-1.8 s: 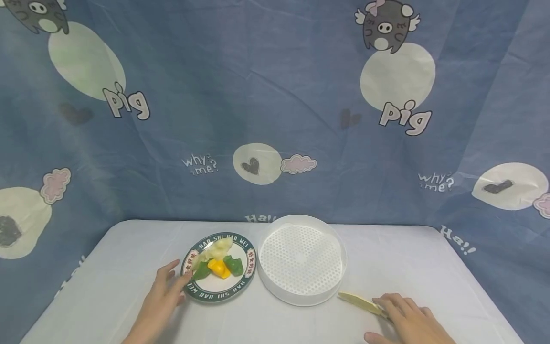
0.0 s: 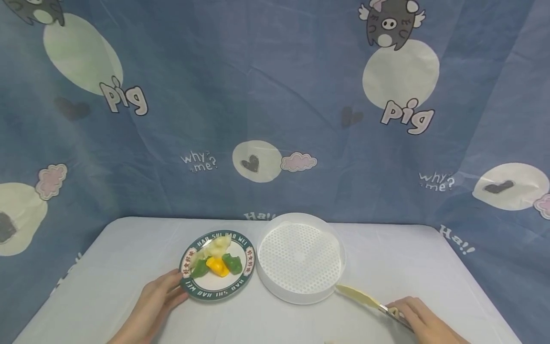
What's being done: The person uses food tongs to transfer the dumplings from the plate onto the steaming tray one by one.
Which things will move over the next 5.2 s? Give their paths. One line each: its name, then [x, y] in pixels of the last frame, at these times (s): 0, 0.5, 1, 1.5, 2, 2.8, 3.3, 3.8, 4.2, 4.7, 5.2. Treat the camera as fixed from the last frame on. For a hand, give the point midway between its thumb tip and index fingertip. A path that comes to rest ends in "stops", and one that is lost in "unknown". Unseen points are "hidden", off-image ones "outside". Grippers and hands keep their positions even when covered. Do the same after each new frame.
metal food tongs with pale yellow tips: [375, 304] [374, 307] [358, 309] [338, 315] [311, 296] [280, 275] [267, 269] [257, 263] [254, 261] [252, 263] [250, 268]
right hand: [375, 330] [375, 321] [357, 331] [340, 335] [310, 322] [279, 301] [267, 292] [256, 284] [254, 282] [254, 281] [253, 288]

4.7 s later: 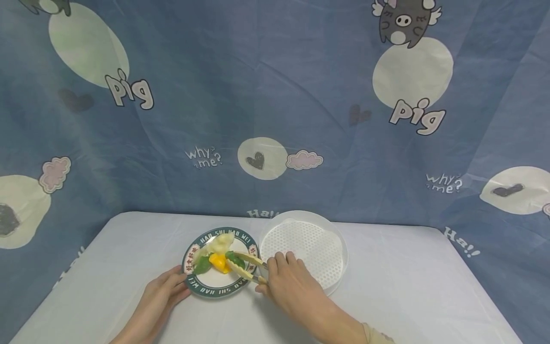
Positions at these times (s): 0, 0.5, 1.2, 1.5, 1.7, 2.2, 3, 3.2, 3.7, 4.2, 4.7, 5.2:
metal food tongs with pale yellow tips: [259, 263] [257, 268] [259, 267] [261, 268] [265, 264] [287, 246] [298, 247] [295, 247] [286, 250] [271, 252] [260, 256] [252, 262]
green dumpling: [235, 260] [233, 267] [235, 262] [236, 262] [239, 257] [264, 236] [268, 254] stops
right hand: [258, 280] [257, 287] [258, 284] [261, 286] [264, 282] [287, 265] [293, 265] [290, 266] [280, 270] [264, 274] [253, 279] [246, 280]

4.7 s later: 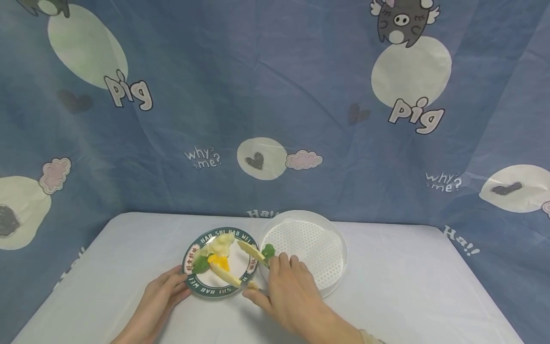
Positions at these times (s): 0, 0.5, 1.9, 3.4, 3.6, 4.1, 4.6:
metal food tongs with pale yellow tips: [260, 256] [252, 261] [244, 269] [284, 245] [292, 243] [301, 240] [302, 239]
yellow dumpling: [220, 262] [220, 262] [218, 267] [257, 235] [266, 233] [275, 229] [271, 238]
right hand: [253, 279] [246, 280] [242, 285] [281, 263] [288, 260] [295, 257] [296, 259]

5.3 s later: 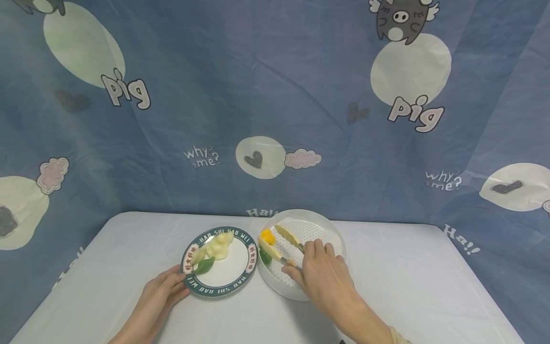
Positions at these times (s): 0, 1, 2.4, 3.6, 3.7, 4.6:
metal food tongs with pale yellow tips: [295, 242] [272, 252] [235, 266] [232, 266] [232, 266] [250, 252]
green dumpling: [205, 266] [205, 266] [205, 266] [204, 266] [205, 265] [222, 249]
right hand: [288, 261] [264, 272] [229, 282] [228, 284] [227, 284] [244, 271]

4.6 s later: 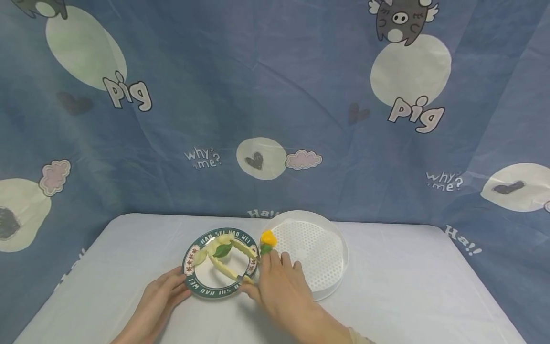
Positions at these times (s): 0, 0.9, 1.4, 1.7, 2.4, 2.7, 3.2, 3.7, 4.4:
metal food tongs with pale yellow tips: [251, 253] [282, 240] [299, 239] [306, 237] [309, 237] [308, 236] [301, 239] [289, 240] [274, 245]
green dumpling: [223, 250] [253, 232] [271, 230] [279, 228] [282, 231] [280, 243] stops
right hand: [245, 272] [275, 262] [292, 259] [299, 258] [302, 258] [300, 258] [292, 259] [282, 261] [265, 265]

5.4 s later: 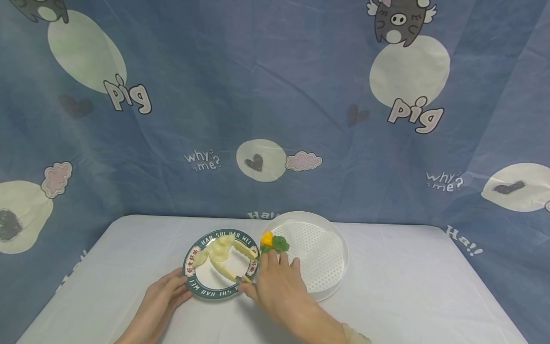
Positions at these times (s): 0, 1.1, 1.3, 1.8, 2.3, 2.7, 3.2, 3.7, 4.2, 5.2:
metal food tongs with pale yellow tips: [251, 254] [239, 255] [239, 255] [238, 257] [240, 257] [245, 258] [257, 252] [275, 247] [285, 243] [309, 233]
pale white dumpling: [218, 252] [218, 252] [218, 252] [217, 255] [217, 254] [221, 254] [234, 247] [250, 239] [260, 233] [285, 221]
right hand: [244, 271] [236, 266] [236, 268] [235, 269] [237, 267] [241, 267] [254, 269] [270, 264] [281, 262] [304, 254]

